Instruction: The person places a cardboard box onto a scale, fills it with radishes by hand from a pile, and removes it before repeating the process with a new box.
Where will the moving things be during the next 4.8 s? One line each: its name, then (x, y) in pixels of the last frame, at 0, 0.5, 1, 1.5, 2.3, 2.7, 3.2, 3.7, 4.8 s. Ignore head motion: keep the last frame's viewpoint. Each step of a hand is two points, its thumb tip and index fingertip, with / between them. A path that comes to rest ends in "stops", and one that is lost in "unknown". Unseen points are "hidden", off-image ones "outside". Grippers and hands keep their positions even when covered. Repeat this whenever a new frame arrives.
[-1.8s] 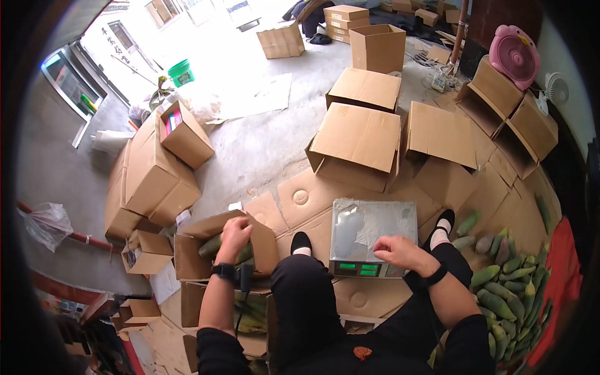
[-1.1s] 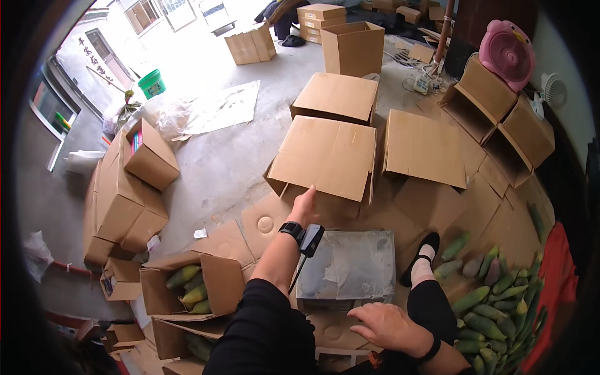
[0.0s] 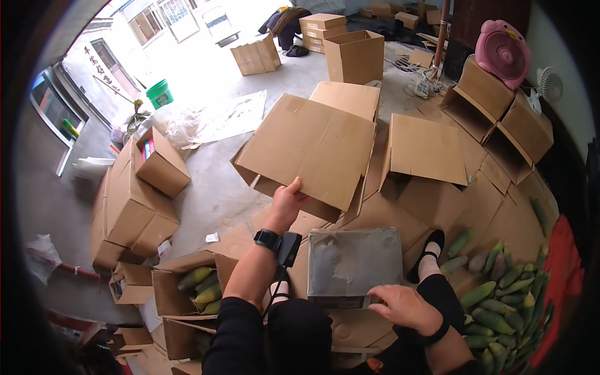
open cardboard box: (307, 155) (327, 196) (358, 253) (365, 260) (364, 263) (367, 260) (364, 254) stops
small pale green radish: (455, 264) (455, 264) (455, 264) (455, 264) (455, 264) (455, 264) (455, 264) (455, 274) (502, 260)
left hand: (299, 178)/(306, 177) (321, 224)/(321, 220) (357, 304)/(354, 298) (350, 320)/(359, 301) (337, 314)/(339, 304) (346, 315)/(354, 300) (348, 308)/(356, 290) (350, 309)/(357, 292) (345, 309)/(346, 298)
right hand: (372, 307)/(373, 295) (386, 302)/(386, 289) (378, 325)/(378, 306) (370, 330)/(368, 309) (449, 319)/(442, 305) (462, 281)/(461, 280) (434, 275)/(431, 279) (443, 295)/(443, 295) (532, 296)/(524, 297)

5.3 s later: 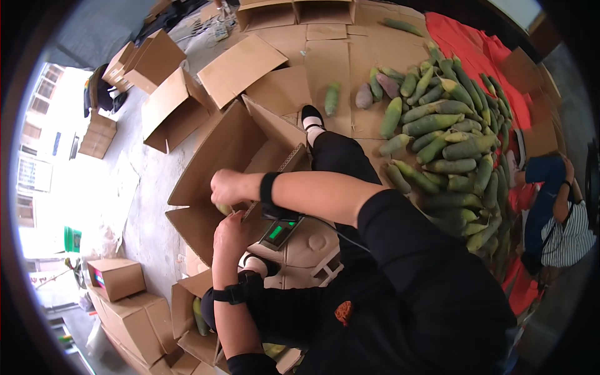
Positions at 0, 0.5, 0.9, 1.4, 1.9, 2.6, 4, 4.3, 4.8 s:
open cardboard box: (239, 173) (242, 176) (248, 178) (248, 173) (245, 168) (239, 177) (250, 179) (249, 178) (240, 176)
small pale green radish: (225, 206) hidden hidden hidden (266, 183) stops
dark green radish: (397, 178) (397, 178) (397, 178) (397, 178) (383, 172) (327, 101) hidden hidden hidden
left hand: (244, 225)/(244, 214) (252, 223)/(249, 212) (253, 221)/(250, 210) stops
right hand: (218, 200)/(221, 197) (234, 193)/(234, 191) (378, 122)/(377, 124) (403, 191)/(411, 183) (381, 191)/(391, 187) (348, 119)/(344, 108) (415, 185)/(417, 186) (429, 219)/(428, 214) (424, 226)/(425, 215)

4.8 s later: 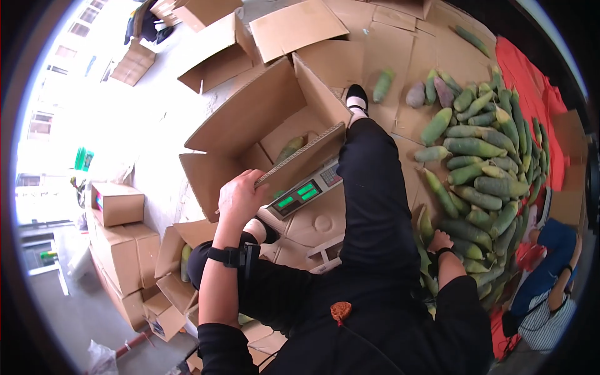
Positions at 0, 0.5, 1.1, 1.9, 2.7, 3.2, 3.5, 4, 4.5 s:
open cardboard box: (265, 139) (265, 138) (263, 141) (264, 135) (266, 146) (271, 146) stops
curved yellow-tipped green radish: (426, 225) (417, 137) (216, 126) hidden hidden hidden (259, 172) stops
left hand: (265, 186)/(262, 177) (263, 188)/(260, 180) (263, 189)/(261, 179) (267, 187)/(261, 175) (269, 187)/(262, 180) (271, 189)/(265, 183) (273, 190)/(268, 185) stops
right hand: (431, 247)/(437, 236) (418, 169)/(419, 152) (247, 151)/(232, 124) (255, 152)/(247, 148) (418, 208)/(417, 206) (409, 204)/(408, 202) (410, 198)/(408, 197) (403, 214)/(401, 211) (405, 212)/(402, 211)

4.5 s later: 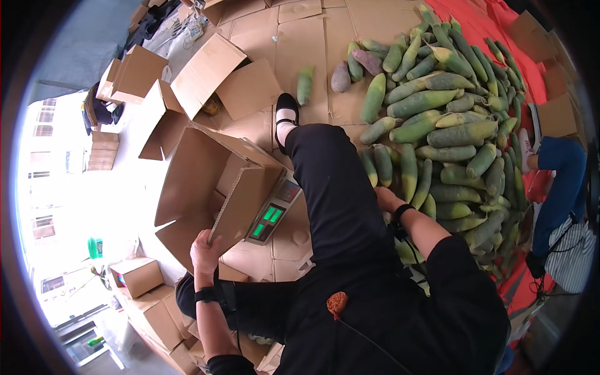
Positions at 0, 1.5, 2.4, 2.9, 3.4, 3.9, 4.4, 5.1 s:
slender green radish: (423, 183) (423, 183) (423, 183) (408, 138) (231, 126) (192, 198) (215, 188) (215, 188)
left hand: (220, 238)/(216, 235) (217, 242)/(216, 236) (214, 236)/(212, 235) (209, 237)/(207, 233) (174, 246)/(160, 241) (181, 243)/(164, 238) stops
right hand: (371, 199)/(369, 197) (376, 198)/(377, 200) (406, 194)/(409, 197) (398, 151)/(396, 152) (209, 150)/(214, 144) (181, 209)/(180, 198) (350, 115)/(350, 110) (390, 184)/(410, 177)

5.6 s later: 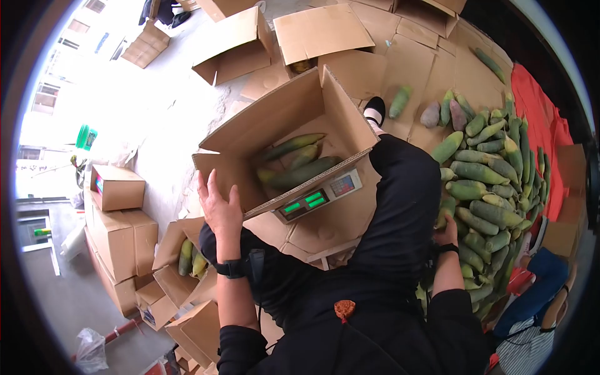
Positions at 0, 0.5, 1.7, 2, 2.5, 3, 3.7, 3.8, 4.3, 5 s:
large green radish: (446, 211) (456, 138) (318, 140) stops
grey-green radish: hidden hidden hidden hidden (432, 196) (427, 197) (457, 189) (459, 170) (300, 133) (276, 156)
right hand: (445, 214)/(442, 215) (461, 163)/(457, 158) (401, 128)/(395, 115) (442, 153)/(439, 149) (433, 207)/(444, 192) (431, 213)/(442, 202) (450, 194)/(463, 182) (461, 175)/(476, 161) (313, 151)/(321, 116) (451, 148)/(449, 143)

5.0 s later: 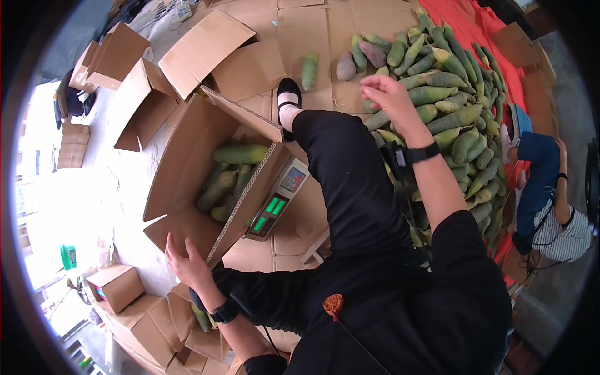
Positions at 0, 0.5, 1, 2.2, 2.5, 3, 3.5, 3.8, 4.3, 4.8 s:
green radish with yellow end and thin root: (379, 142) (379, 142) hidden (199, 160) (219, 199) stops
plump green and yellow radish: hidden hidden hidden hidden hidden hidden hidden hidden (420, 159) (323, 88)
right hand: (367, 92)/(363, 87) (391, 171)/(393, 172) (395, 181)/(394, 179) (113, 172)/(109, 180) (183, 186)/(177, 188) (388, 103)/(385, 102) (420, 175)/(421, 174) (421, 177)/(421, 173) (423, 136)/(420, 142) (371, 51)/(357, 63)

